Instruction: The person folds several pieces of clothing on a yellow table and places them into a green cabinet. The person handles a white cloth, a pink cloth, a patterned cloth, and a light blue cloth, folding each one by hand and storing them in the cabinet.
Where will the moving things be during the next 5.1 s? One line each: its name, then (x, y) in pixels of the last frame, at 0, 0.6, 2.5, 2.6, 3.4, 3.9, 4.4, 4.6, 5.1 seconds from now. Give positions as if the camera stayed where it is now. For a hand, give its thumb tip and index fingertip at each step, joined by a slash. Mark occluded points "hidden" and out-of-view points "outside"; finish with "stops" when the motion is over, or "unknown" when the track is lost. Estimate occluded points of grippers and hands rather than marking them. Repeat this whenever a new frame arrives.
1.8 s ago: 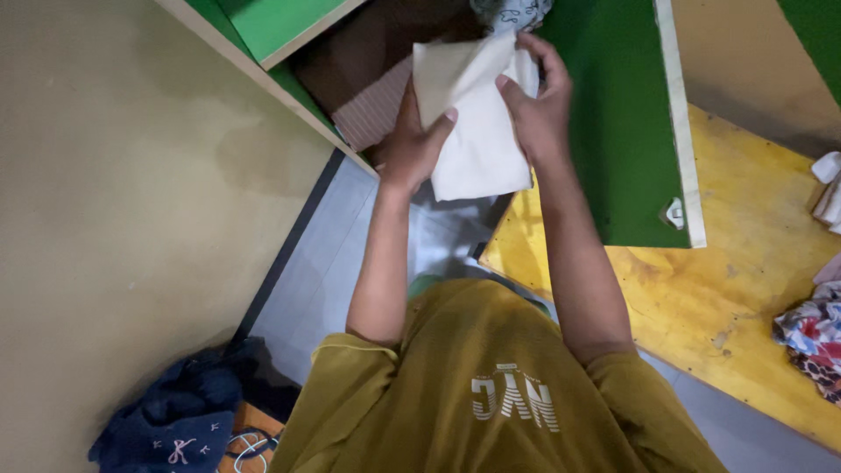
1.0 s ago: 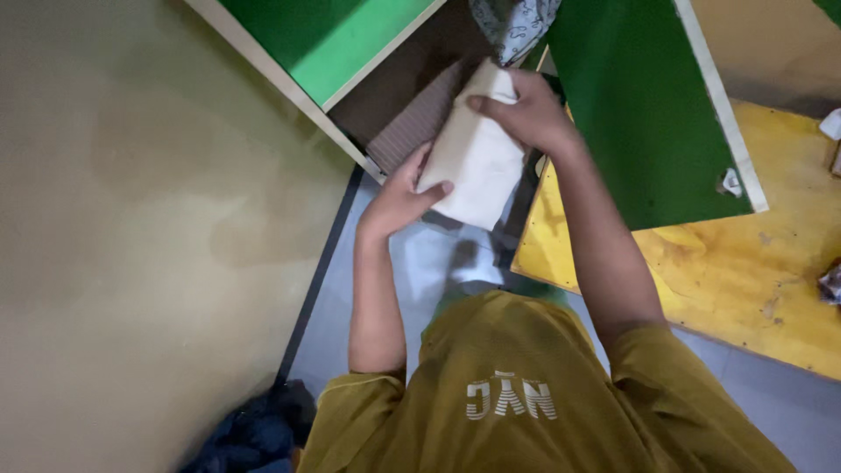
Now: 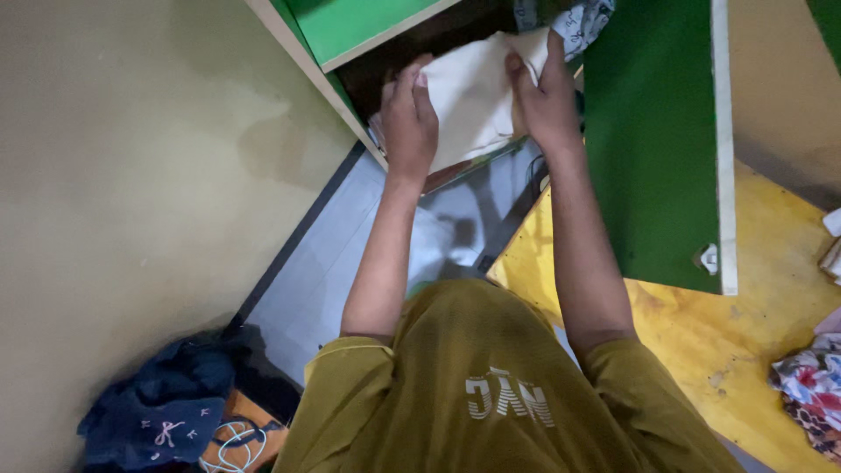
folded white cloth: (469, 100) (474, 98) (473, 71) (483, 67) (479, 71) (466, 51) (470, 57) (469, 23) hidden
left hand: (420, 75)/(426, 56) (423, 73)/(429, 53) (440, 40)/(444, 3) (438, 32)/(444, 2) (438, 43)/(447, 2) (410, 19)/(403, 5) (439, 15)/(424, 2) outside outside
right hand: (515, 57)/(541, 27) (519, 62)/(537, 33) (523, 27)/(537, 9) unknown

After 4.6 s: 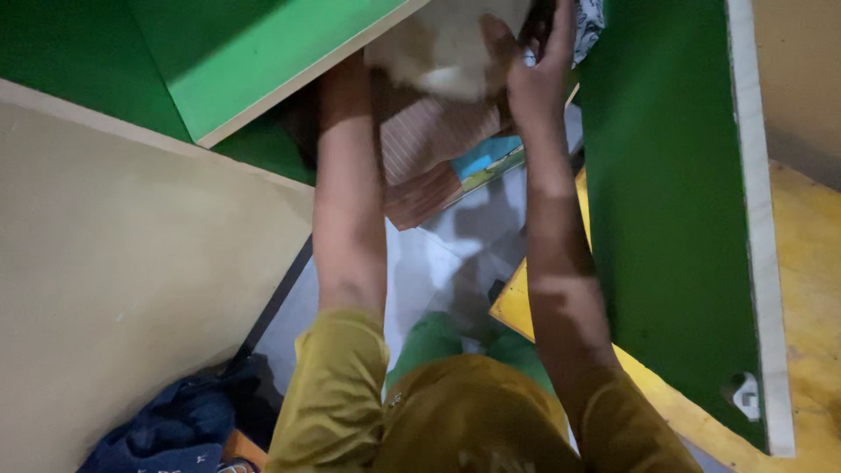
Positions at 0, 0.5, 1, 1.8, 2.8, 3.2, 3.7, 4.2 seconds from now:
left hand: (402, 20)/(389, 7) (416, 26)/(410, 21) (411, 144)/(388, 108) (456, 187)/(430, 144) (659, 314)/(657, 278) (669, 304)/(662, 268) (668, 303)/(663, 266) outside
right hand: (495, 39)/outside (447, 60)/(468, 4) (433, 95)/(454, 50) (473, 208)/(499, 154) (710, 362)/(745, 339) (713, 360)/(746, 339) (722, 359)/(757, 344) outside

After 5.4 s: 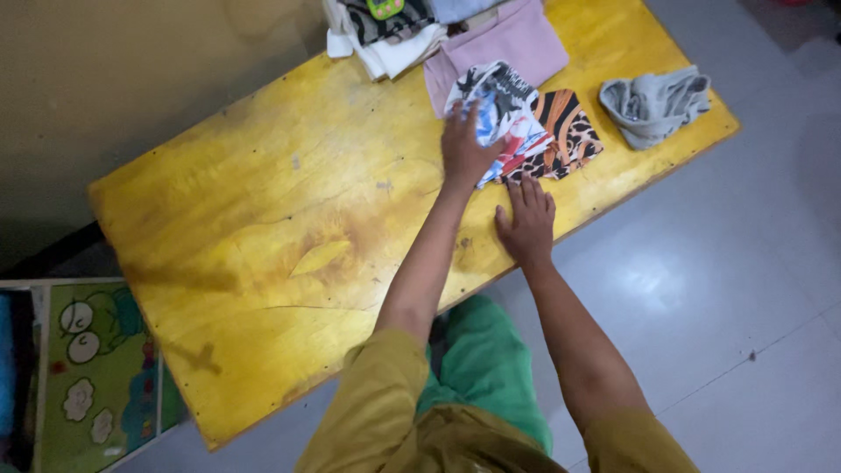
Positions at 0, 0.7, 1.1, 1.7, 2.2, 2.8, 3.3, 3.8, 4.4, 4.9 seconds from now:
folded pink cloth: (506, 50) (506, 50) (506, 50) (506, 50) (506, 50) (506, 50) (500, 54) (494, 59) (493, 70) (502, 58)
white, blue and red patterned cloth: (499, 118) (485, 174) (480, 182) stops
left hand: (499, 146)/(472, 107) (482, 172)/(473, 156) (527, 99)/(507, 59) (519, 99)/(501, 54) (518, 97)/(502, 57) (512, 111)/(484, 66) (521, 110)/(499, 56) (503, 94)/(507, 60) (516, 108)/(509, 75) (502, 69)/(494, 54)
right hand: (497, 212)/(511, 183) (494, 212)/(505, 182) (492, 214)/(504, 182) (493, 215)/(507, 181) (497, 216)/(507, 181) (481, 206)/(503, 152) (483, 203)/(506, 149) (485, 203)/(506, 150) (487, 199)/(508, 148) (491, 197)/(509, 145)

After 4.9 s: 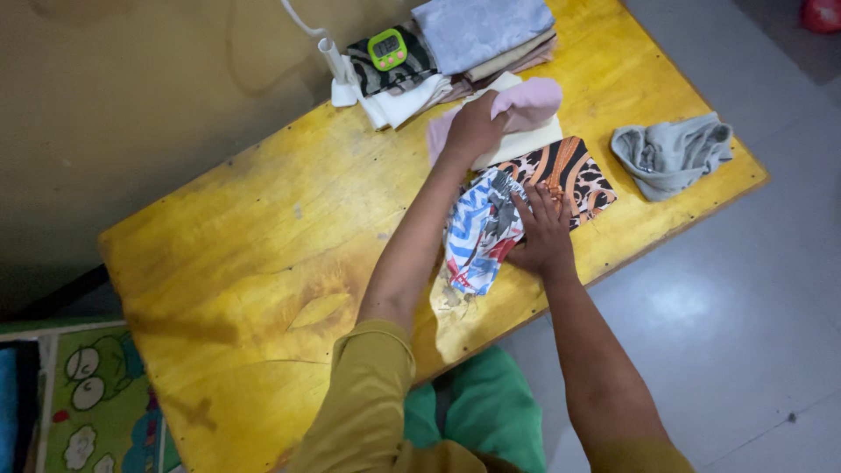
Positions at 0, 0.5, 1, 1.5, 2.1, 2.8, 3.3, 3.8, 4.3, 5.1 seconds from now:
folded pink cloth: (506, 110) (408, 163) (371, 271) (364, 274) (356, 276) (357, 278) (356, 279) (351, 289) (304, 339) (299, 348)
left hand: (509, 115)/(501, 100) (409, 168)/(406, 144) (410, 303)/(401, 267) (390, 290)/(374, 267) (385, 291)/(371, 269) (386, 290)/(371, 269) (383, 289)/(372, 269) (381, 299)/(369, 277) (336, 345)/(320, 325) (358, 360)/(315, 331)
right hand: (498, 245)/(516, 194) (493, 248)/(515, 194) (500, 248)/(518, 195) (410, 296)/(406, 266) (395, 296)/(397, 265) (395, 297)/(399, 263) (395, 300)/(392, 269) (394, 315)/(389, 285) (356, 330)/(360, 291) (353, 338)/(354, 301)

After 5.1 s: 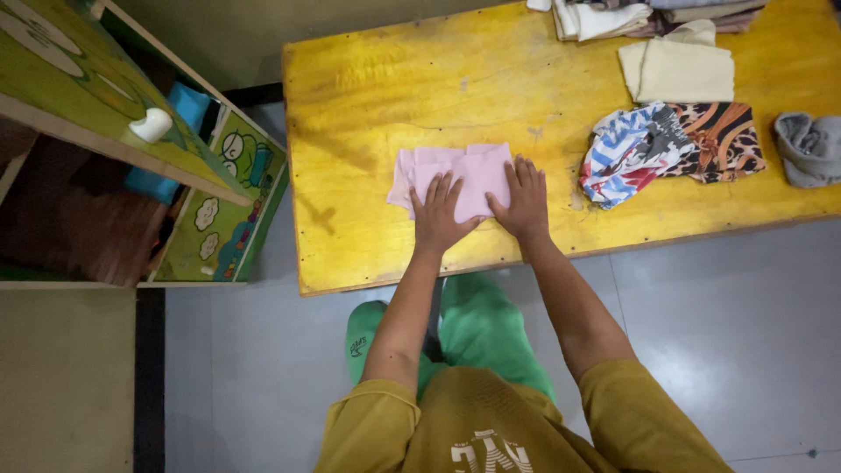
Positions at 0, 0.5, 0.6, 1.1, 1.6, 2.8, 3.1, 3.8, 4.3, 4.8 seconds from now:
folded pink cloth: (453, 179) (453, 179) (452, 180) (452, 178) (453, 181) (391, 217) (389, 214) (324, 286) (264, 353) (232, 384)
left hand: (482, 220)/(459, 179) (476, 220)/(458, 180) (477, 220)/(458, 179) (479, 219)/(461, 179) (470, 226)/(461, 187) (422, 250)/(401, 220) (411, 248)/(403, 223) (335, 292)/(326, 280) (241, 340)/(255, 334) (201, 403)/(190, 377)
right hand: (487, 199)/(505, 164) (476, 208)/(486, 172) (477, 207)/(490, 171) (484, 201)/(500, 167) (470, 218)/(482, 184) (421, 241)/(427, 209) (423, 238)/(426, 209) (391, 245)/(391, 248) (326, 313)/(303, 312) (233, 365)/(230, 341)

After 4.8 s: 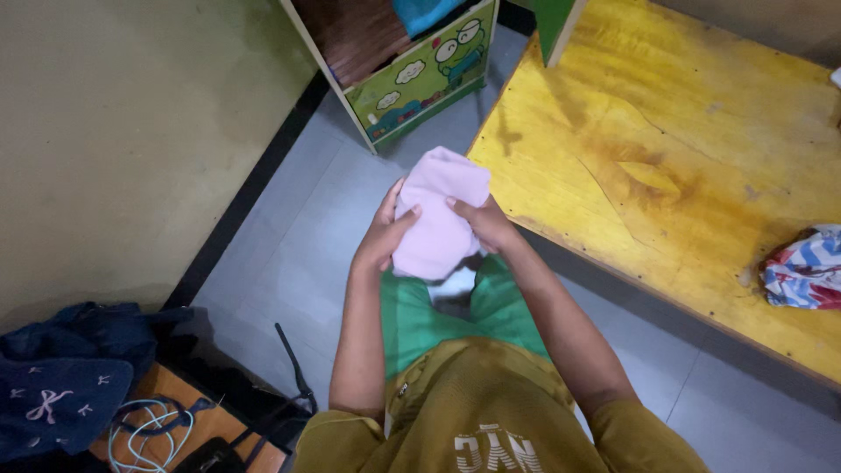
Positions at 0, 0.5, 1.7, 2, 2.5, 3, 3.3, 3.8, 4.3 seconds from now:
folded pink cloth: (439, 214) (437, 211) (410, 44) outside outside outside (425, 2) outside outside
left hand: (422, 209)/(417, 183) (423, 206)/(421, 184) (405, 43)/(391, 10) (422, 2)/outside outside outside outside outside outside
right hand: (450, 201)/(449, 181) (455, 184)/(449, 173) (446, 4)/outside outside outside outside outside outside outside

